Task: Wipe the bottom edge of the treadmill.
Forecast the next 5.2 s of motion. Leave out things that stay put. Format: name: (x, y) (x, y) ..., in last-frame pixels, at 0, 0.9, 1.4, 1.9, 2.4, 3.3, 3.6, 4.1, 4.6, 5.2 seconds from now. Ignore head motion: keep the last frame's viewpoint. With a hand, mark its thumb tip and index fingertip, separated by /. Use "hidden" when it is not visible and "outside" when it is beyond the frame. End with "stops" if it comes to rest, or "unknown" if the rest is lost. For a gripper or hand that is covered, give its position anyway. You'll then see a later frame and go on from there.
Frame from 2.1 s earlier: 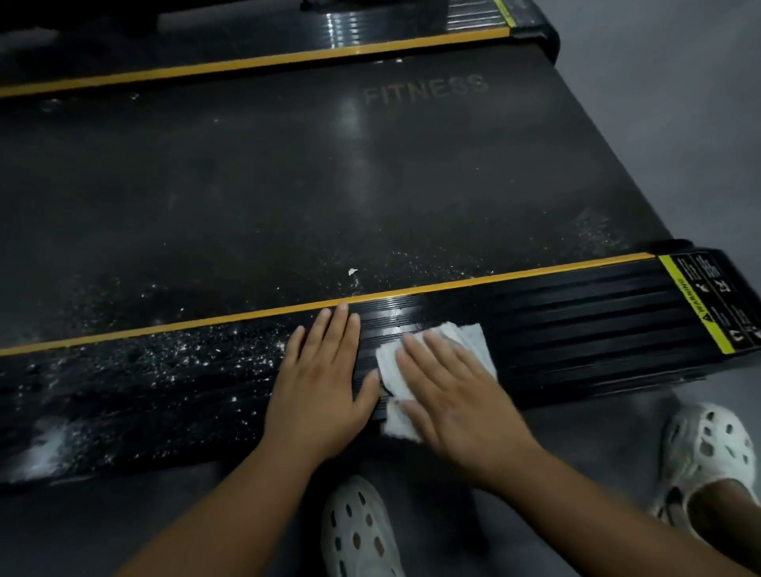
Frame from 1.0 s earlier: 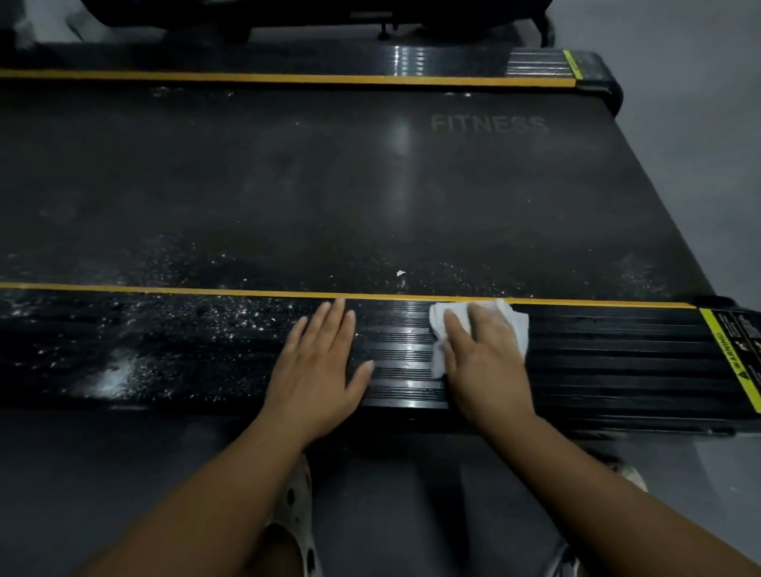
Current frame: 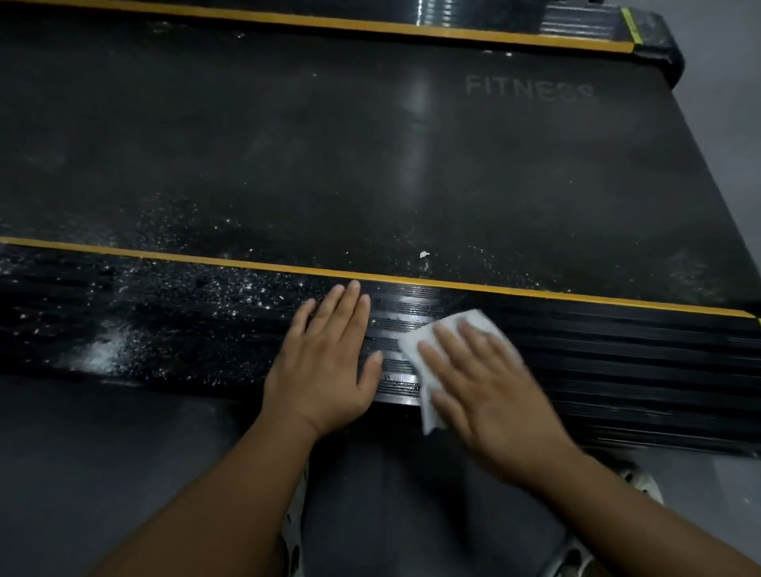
white cleaning wipe: (457, 363) (450, 310) (392, 319) (405, 366) (432, 327) (380, 314) (401, 314) (362, 318) (390, 354) (361, 322)
left hand: (377, 350)/(361, 297) (338, 351)/(326, 293) (336, 353)/(324, 296) (337, 352)/(327, 295) (310, 349)/(306, 285) (307, 350)/(304, 291) stops
right hand: (438, 384)/(430, 341) (425, 322)/(431, 286) (365, 340)/(370, 300) (387, 392)/(379, 345) (404, 341)/(407, 301) (345, 332)/(354, 290) (374, 326)/(384, 287) (345, 338)/(336, 304) (387, 362)/(370, 329) (332, 335)/(337, 298)

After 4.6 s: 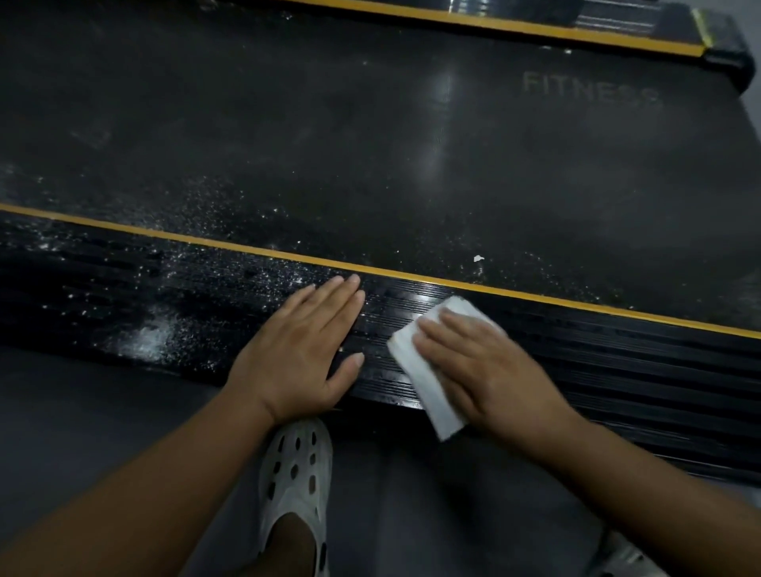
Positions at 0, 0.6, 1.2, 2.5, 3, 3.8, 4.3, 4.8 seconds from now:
white cleaning wipe: (445, 362) (416, 326) (400, 362) (441, 316) (398, 364) (398, 358) (424, 312) (400, 313)
left hand: (358, 351)/(356, 291) (357, 351)/(355, 291) (325, 330)/(318, 275) stops
right hand: (443, 370)/(422, 334) (387, 338)/(389, 298) (385, 384)/(380, 334) (402, 321)/(420, 277) (367, 378)/(379, 327) (381, 386)/(364, 334) (383, 324)/(397, 300) (342, 352)/(365, 295)

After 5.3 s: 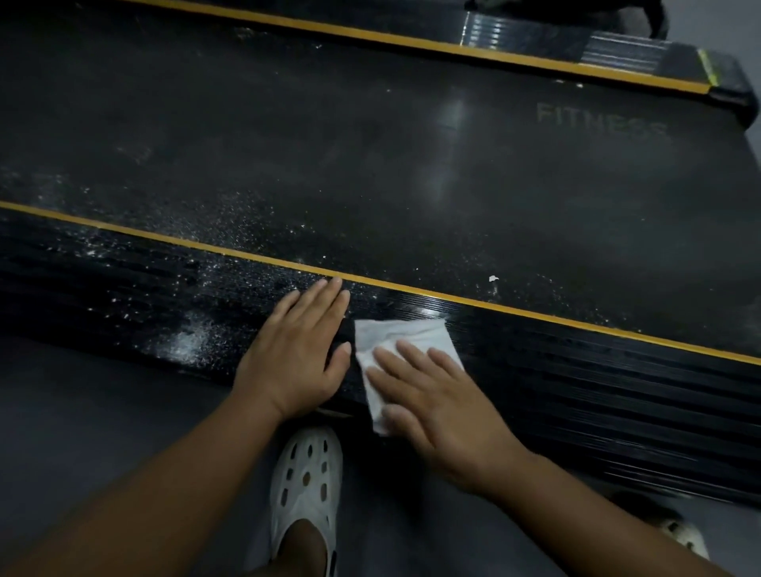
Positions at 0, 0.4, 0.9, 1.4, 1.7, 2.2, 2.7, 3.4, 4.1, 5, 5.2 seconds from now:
white cleaning wipe: (408, 369) (426, 362) (478, 334) (427, 339) (453, 340) (406, 334) (463, 374) (443, 363) (415, 334) (436, 347) (389, 325)
right hand: (389, 405)/(374, 365) (403, 385)/(406, 341) (447, 346)/(458, 307) (396, 354)/(408, 311) (421, 348)/(434, 302) (375, 350)/(385, 301) (431, 401)/(436, 355) (414, 390)/(416, 350) (375, 353)/(388, 311) (406, 369)/(410, 326) (358, 344)/(358, 308)

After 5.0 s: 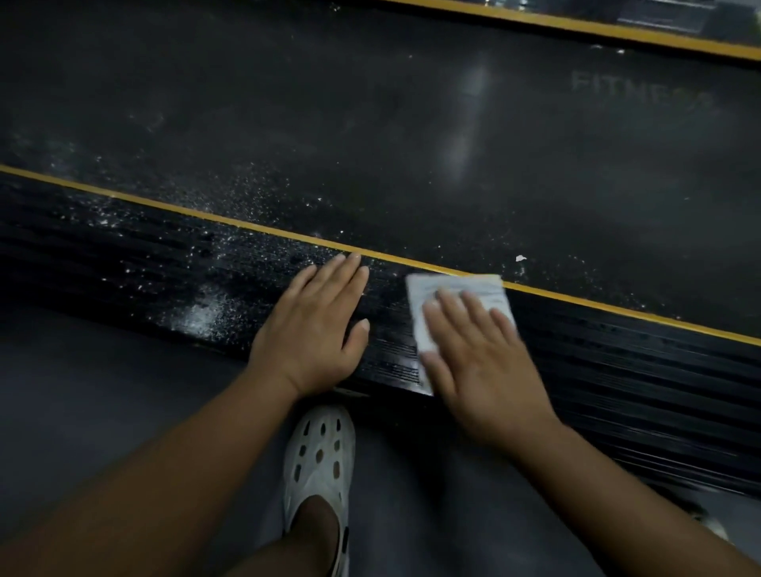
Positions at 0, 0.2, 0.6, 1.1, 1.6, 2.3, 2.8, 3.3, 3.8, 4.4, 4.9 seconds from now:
white cleaning wipe: (459, 328) (409, 304) (422, 287) (401, 278) (415, 337) (472, 319) (402, 304) (368, 288) (393, 291) (360, 297) (409, 342)
left hand: (365, 318)/(360, 264) (363, 320)/(360, 267) (365, 317)/(361, 262) (366, 320)/(362, 264) (363, 320)/(362, 266) (336, 307)/(337, 250) (317, 307)/(321, 254) stops
right hand: (427, 350)/(431, 306) (377, 322)/(377, 286) (430, 319)/(424, 301) (393, 310)/(379, 290) (414, 378)/(407, 338) (449, 349)/(442, 322) (392, 320)/(393, 284) (345, 302)/(353, 256) (368, 298)/(370, 270) (320, 348)/(326, 297) (397, 364)/(378, 338)

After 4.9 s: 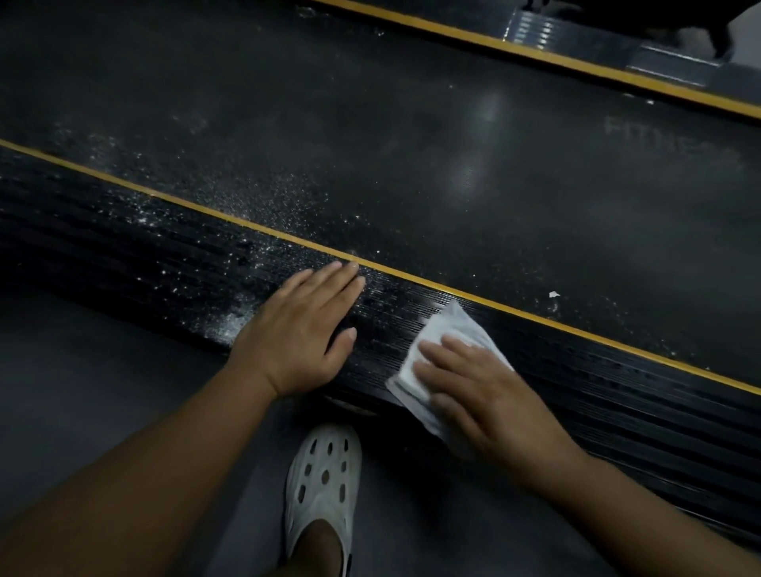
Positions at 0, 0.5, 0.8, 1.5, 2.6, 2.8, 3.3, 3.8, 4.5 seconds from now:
white cleaning wipe: (447, 371) (411, 332) (436, 325) (444, 328) (393, 347) (395, 310) (374, 327) (347, 327) (322, 309)
left hand: (353, 326)/(357, 274) (353, 327)/(357, 277) (352, 327)/(357, 275) (351, 326)/(357, 275) (312, 315)/(331, 266) (312, 316)/(330, 266) (308, 313)/(329, 257) (259, 285)/(279, 238) (257, 287)/(279, 242)
right hand: (435, 393)/(414, 364) (384, 363)/(395, 321) (408, 341)/(423, 300) (416, 345)/(431, 303) (354, 366)/(379, 330) (357, 313)/(387, 283) (344, 353)/(357, 319) (307, 358)/(329, 319) (275, 342)/(297, 303)

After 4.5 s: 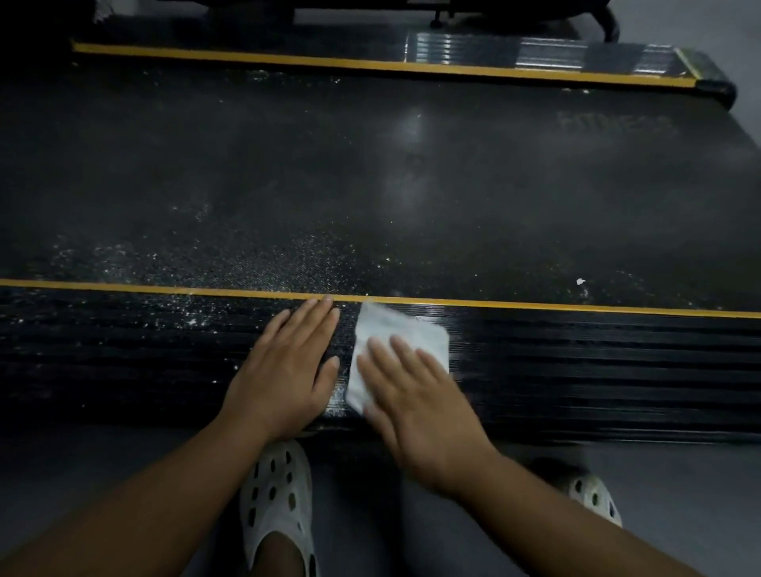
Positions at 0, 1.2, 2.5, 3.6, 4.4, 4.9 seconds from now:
white cleaning wipe: (398, 357) (396, 346) (436, 361) (358, 335) (406, 340) (359, 384)
left hand: (335, 355)/(334, 304) (335, 354)/(333, 305) (332, 355)/(334, 305) (282, 347)/(278, 298) stops
right hand: (370, 402)/(370, 357) (362, 378)/(370, 339) (399, 391)/(394, 352) (318, 352)/(336, 303) (398, 376)/(387, 348) (320, 432)/(323, 378)

